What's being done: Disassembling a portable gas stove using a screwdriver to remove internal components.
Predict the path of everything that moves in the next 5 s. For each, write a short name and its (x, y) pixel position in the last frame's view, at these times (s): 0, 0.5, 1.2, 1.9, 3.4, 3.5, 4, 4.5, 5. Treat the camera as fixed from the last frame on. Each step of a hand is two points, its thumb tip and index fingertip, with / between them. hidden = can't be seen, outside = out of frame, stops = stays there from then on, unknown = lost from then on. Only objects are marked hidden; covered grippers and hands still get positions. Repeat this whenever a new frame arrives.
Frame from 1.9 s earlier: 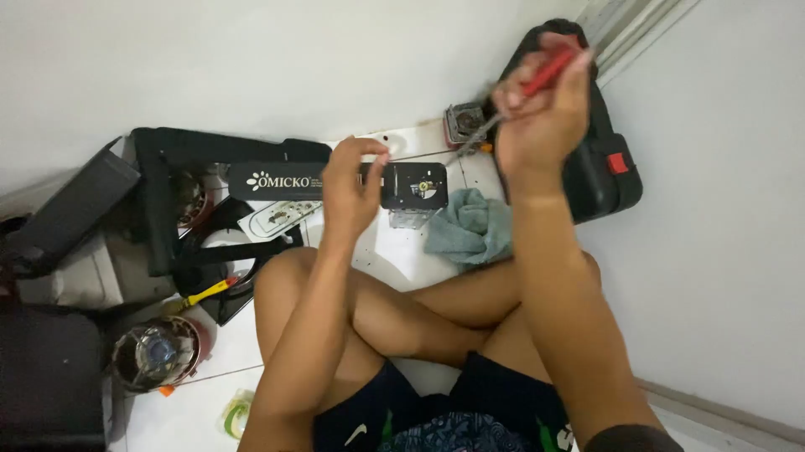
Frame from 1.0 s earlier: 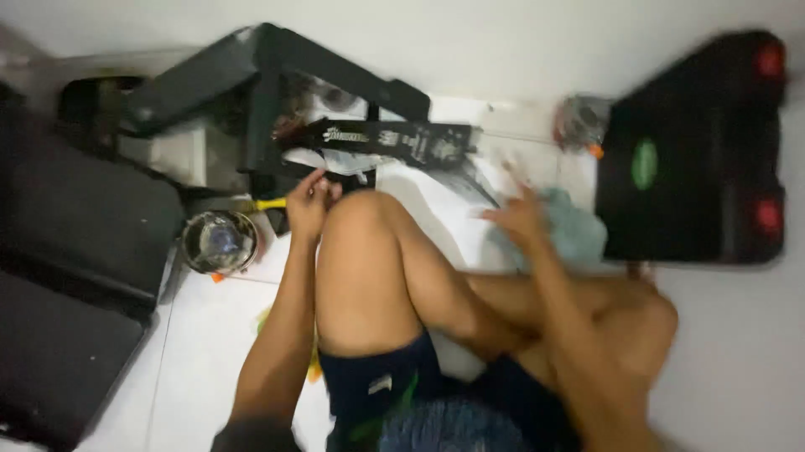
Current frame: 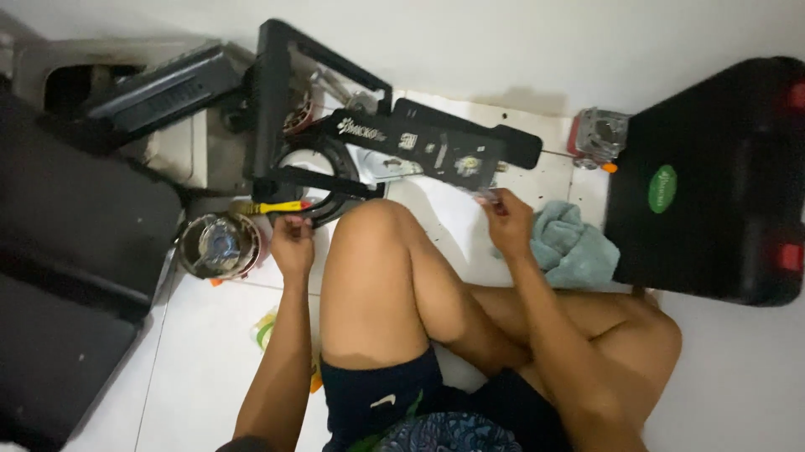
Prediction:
red-handled screwdriver: (498, 206) (536, 218) (585, 225) (588, 235) (575, 226) (575, 226) (571, 228) (576, 227) (566, 228)
black OMICKO stove panel with gas valve: (415, 144) (465, 137) (573, 115) (594, 119) (555, 120) (557, 117) (547, 121) (557, 118) (541, 119)
plain black stove side panel: (470, 132) (470, 132) (470, 132) (468, 133) (404, 87) (408, 89) (436, 100) (535, 134) (535, 134)
left hand: (309, 221)/(302, 223) (309, 226)/(300, 224) (284, 222)/(277, 221) (410, 122)/(434, 104) (309, 70)/(318, 51) (306, 76)/(315, 55) (317, 80)/(322, 68) (362, 103)/(365, 82) (480, 198)/(477, 159)
right hand: (479, 200)/(487, 197) (520, 204)/(526, 214) (569, 209)/(567, 211) (574, 217)/(563, 244) (555, 210)/(555, 225) (558, 209)/(557, 221) (556, 206)/(555, 227) (560, 205)/(560, 224) (550, 212)/(550, 238)

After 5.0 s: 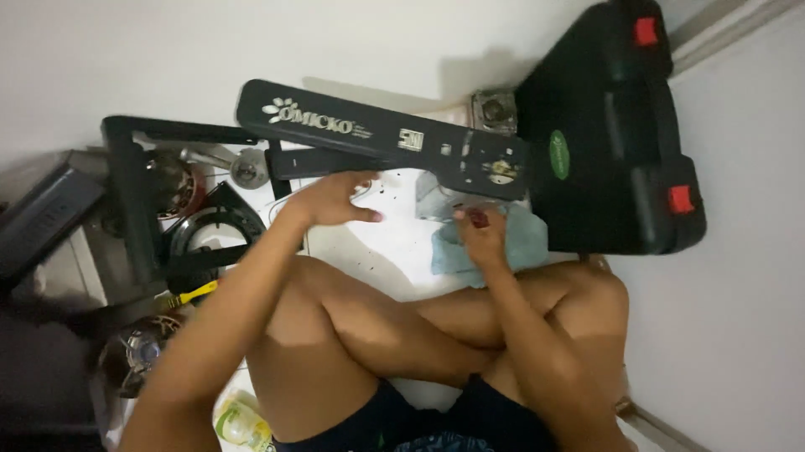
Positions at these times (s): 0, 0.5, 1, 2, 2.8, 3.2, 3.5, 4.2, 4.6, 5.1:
red-handled screwdriver: (478, 218) (461, 229) (453, 230) (504, 230) (494, 227) stops
black OMICKO stove panel with gas valve: (392, 136) (355, 163) (338, 184) (348, 188) (358, 185) (355, 181) (356, 184) (353, 193) stops
left hand: (380, 219)/(373, 179) (442, 249)/(417, 252) (432, 231)/(445, 161) (435, 237)/(444, 164) (376, 257)/(379, 228) (402, 239)/(397, 211) (400, 235)/(397, 211) (406, 237)/(396, 224) (408, 235)/(398, 222) (449, 244)/(451, 160)
right hand: (459, 208)/(467, 232) (441, 221)/(459, 246) (430, 226)/(443, 241) (476, 215)/(481, 195) (452, 237)/(461, 192) (451, 234)/(462, 189) stops

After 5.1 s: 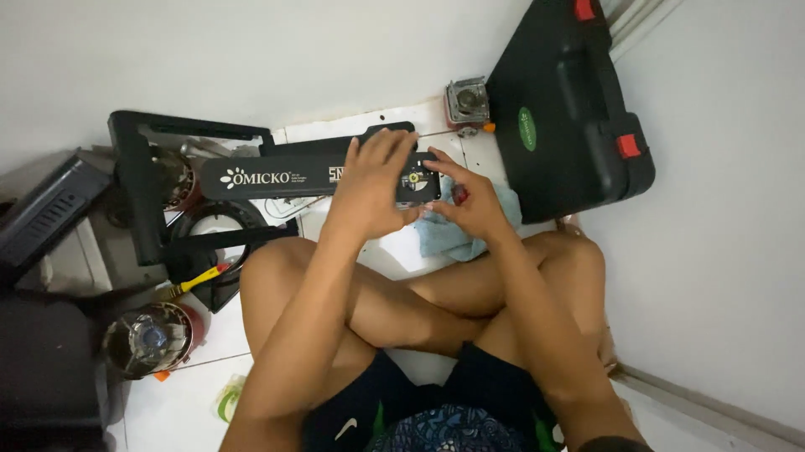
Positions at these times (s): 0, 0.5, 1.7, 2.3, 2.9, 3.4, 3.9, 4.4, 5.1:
red-handled screwdriver: (459, 195) (539, 177) (488, 140) (481, 125) (481, 124) (469, 120) (457, 123) stops
left hand: (420, 216)/(414, 138) (418, 211)/(421, 155) (410, 209)/(422, 150) (419, 219)/(420, 146) (419, 214)/(420, 149) stops
right hand: (423, 210)/(424, 163) (592, 164)/(578, 137) (553, 115)/(502, 121) (537, 97)/(489, 109) (541, 89)/(494, 108) (497, 74)/(473, 103) (479, 73)/(455, 101) (468, 66)/(467, 80) (484, 64)/(444, 65)

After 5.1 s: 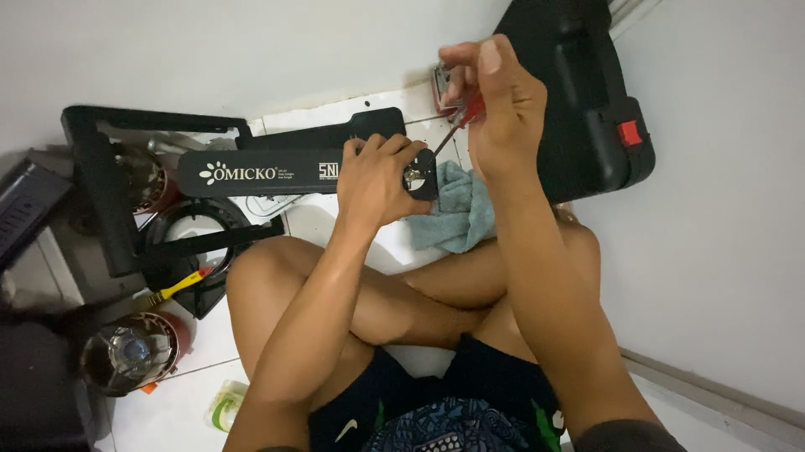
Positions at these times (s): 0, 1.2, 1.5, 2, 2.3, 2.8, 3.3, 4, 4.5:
red-handled screwdriver: (464, 116) (472, 100) (464, 116) (477, 104) (474, 117) (475, 114) (478, 124) (470, 119) (473, 128)
black OMICKO stove panel with gas valve: (311, 171) (315, 173) (318, 178) (326, 175) (328, 177) (328, 176) (323, 177) (325, 182) (327, 187)
left hand: (427, 205)/(422, 147) (430, 206)/(424, 147) (435, 209)/(426, 153) (438, 211)/(431, 153) (436, 210)/(431, 154) (438, 209)/(428, 150) (436, 209)/(429, 150) (440, 212)/(430, 147) (432, 188)/(434, 164)
right hand: (491, 57)/(446, 58) (525, 63)/(487, 52) (489, 62)/(489, 67) (520, 46)/(465, 69) (491, 53)/(491, 65) (506, 54)/(494, 60) (516, 74)/(501, 58) (491, 63)/(484, 73) (494, 69)/(492, 69)

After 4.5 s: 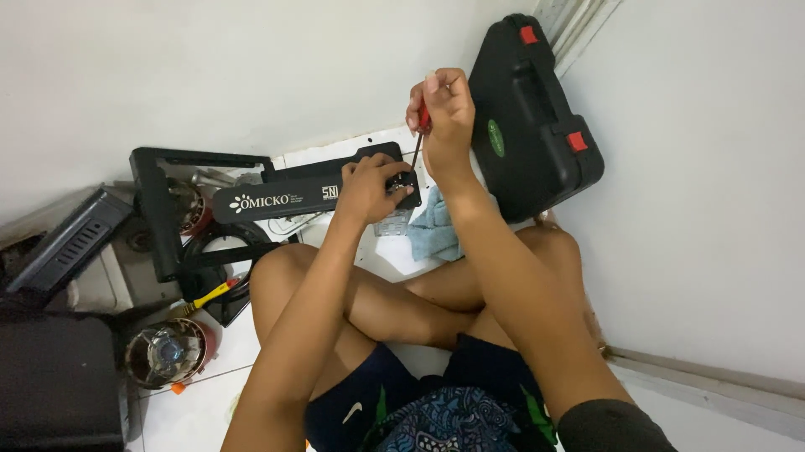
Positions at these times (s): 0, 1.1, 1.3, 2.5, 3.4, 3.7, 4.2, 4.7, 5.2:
red-handled screwdriver: (423, 128) (419, 133) (415, 139) (412, 136) (422, 134) (424, 128) (443, 119) (469, 136) (435, 185)
left hand: (409, 192)/(409, 172) (402, 193)/(407, 179) (403, 195)/(408, 178) (405, 183)/(405, 178) (399, 194)/(407, 181) (401, 193)/(407, 182) (403, 189)/(406, 185) (405, 181)/(402, 177) (400, 169)/(397, 171)
right hand: (430, 82)/(432, 84) (449, 89)/(418, 99) (420, 94)/(422, 99) (404, 105)/(417, 95) (431, 92)/(430, 91) (449, 82)/(417, 91) (481, 75)/(444, 80) (470, 86)/(455, 92) (412, 218)/(411, 159)

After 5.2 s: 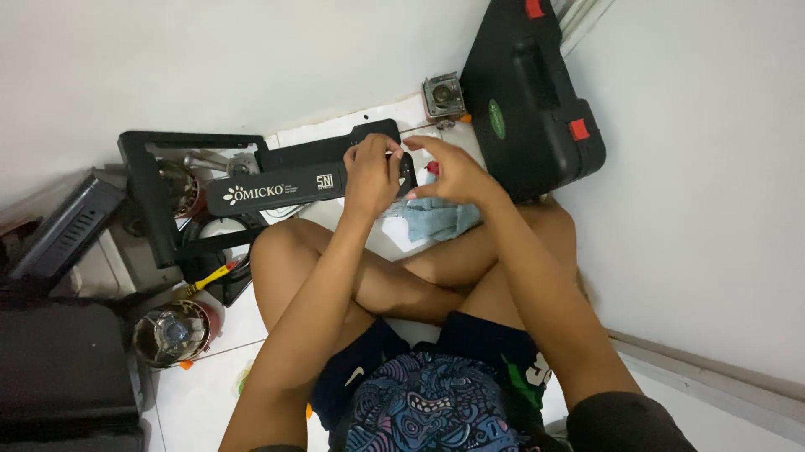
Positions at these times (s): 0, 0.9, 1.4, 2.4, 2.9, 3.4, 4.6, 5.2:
red-handled screwdriver: (433, 167) (425, 183) (423, 185) (423, 188) (424, 190) stops
left hand: (398, 150)/(395, 153) (370, 169)/(378, 160) (354, 186)/(365, 179) (247, 266)/(238, 263) (241, 268)/(222, 265) (245, 270)/(220, 264) (242, 268)/(237, 258) (390, 212)/(387, 154)
right hand: (410, 201)/(410, 140) (404, 212)/(399, 155) (405, 212)/(400, 157) (396, 213)/(400, 161) (397, 211)/(399, 158) (399, 215)/(400, 161) (398, 211)/(400, 158) (399, 210)/(406, 154)

